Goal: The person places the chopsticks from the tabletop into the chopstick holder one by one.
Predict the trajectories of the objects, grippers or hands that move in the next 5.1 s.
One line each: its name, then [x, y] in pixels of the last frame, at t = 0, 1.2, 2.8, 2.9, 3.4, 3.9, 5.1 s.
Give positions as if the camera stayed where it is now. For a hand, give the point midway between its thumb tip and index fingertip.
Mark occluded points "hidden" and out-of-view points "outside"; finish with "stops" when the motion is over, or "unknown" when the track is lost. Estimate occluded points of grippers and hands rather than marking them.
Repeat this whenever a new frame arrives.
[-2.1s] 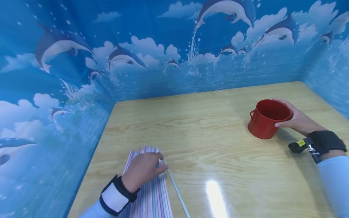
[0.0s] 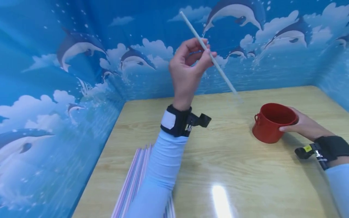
pale blue chopstick: [210, 54] [270, 99] [260, 104] stops
pale pink chopstick: hidden [162, 186] [162, 186] [162, 186] [162, 186] [162, 193] [168, 191]
left hand: [208, 48] [271, 95] [162, 144] [161, 150] [165, 157] [168, 159] [171, 160]

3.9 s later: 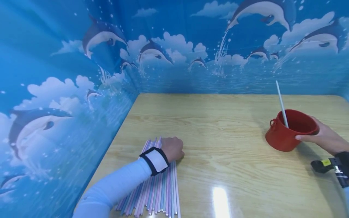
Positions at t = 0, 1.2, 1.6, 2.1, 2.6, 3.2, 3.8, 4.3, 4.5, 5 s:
pale pink chopstick: [178, 185] [179, 185] [181, 183] [201, 141] [284, 69] [295, 103] [288, 107] stops
left hand: [178, 154] [181, 155] [191, 151] [203, 119] [276, 56] [293, 98] [263, 108] [175, 141] [172, 147] [175, 151]

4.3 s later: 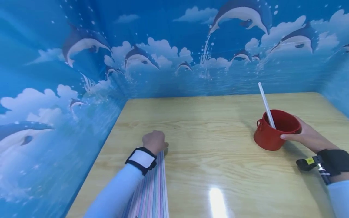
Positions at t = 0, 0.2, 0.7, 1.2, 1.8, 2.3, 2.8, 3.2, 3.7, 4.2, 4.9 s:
pale pink chopstick: [166, 185] [166, 185] [166, 185] [163, 189] [164, 185] [182, 126] [275, 75] [275, 102] [271, 106] [269, 107] [269, 107]
left hand: [164, 146] [162, 152] [165, 155] [167, 155] [173, 152] [189, 100] [271, 55] [274, 89] [265, 102] [203, 130] [172, 154]

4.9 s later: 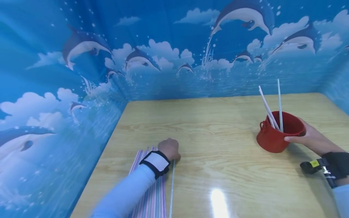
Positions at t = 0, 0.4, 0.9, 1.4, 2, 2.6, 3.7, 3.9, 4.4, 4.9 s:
pale green chopstick: [173, 185] [177, 180] [239, 84] [281, 103] [268, 109] stops
purple chopstick: hidden hidden hidden [165, 172] [165, 172] [165, 172] [167, 189] [170, 188] [195, 151] [264, 83]
left hand: [175, 156] [189, 146] [236, 62] [285, 84] [269, 100] [218, 126] [168, 159] [175, 157] [197, 121] [255, 64]

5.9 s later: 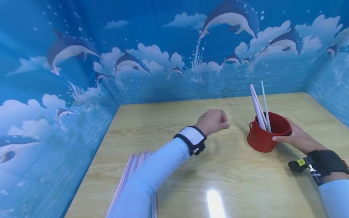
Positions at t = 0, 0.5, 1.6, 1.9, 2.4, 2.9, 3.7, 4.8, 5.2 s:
pink chopstick: [156, 203] [156, 203] [185, 153] [236, 86] [260, 109] [259, 107] [259, 107] [259, 107] hidden
pale green chopstick: hidden hidden [148, 186] [148, 186] [148, 186] [148, 186] [148, 186] [156, 181] [197, 106]
left hand: [223, 126] [154, 161] [195, 131] [233, 76] [256, 101] [223, 121] [154, 158] [167, 146] [195, 84]

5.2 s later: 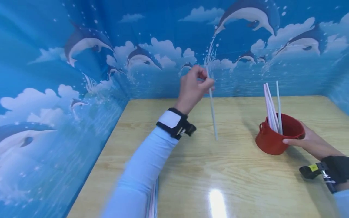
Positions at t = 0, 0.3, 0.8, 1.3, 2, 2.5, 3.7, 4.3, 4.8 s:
pale green chopstick: [212, 103] [273, 84] [268, 110] [269, 108] [269, 108] [269, 108] [269, 108] [269, 108] hidden
pale pink chopstick: hidden hidden hidden hidden hidden hidden [157, 176] [188, 95] [282, 104]
left hand: [209, 81] [268, 59] [267, 100] [235, 124] [165, 153] [158, 153] [161, 146] [186, 73] [283, 86]

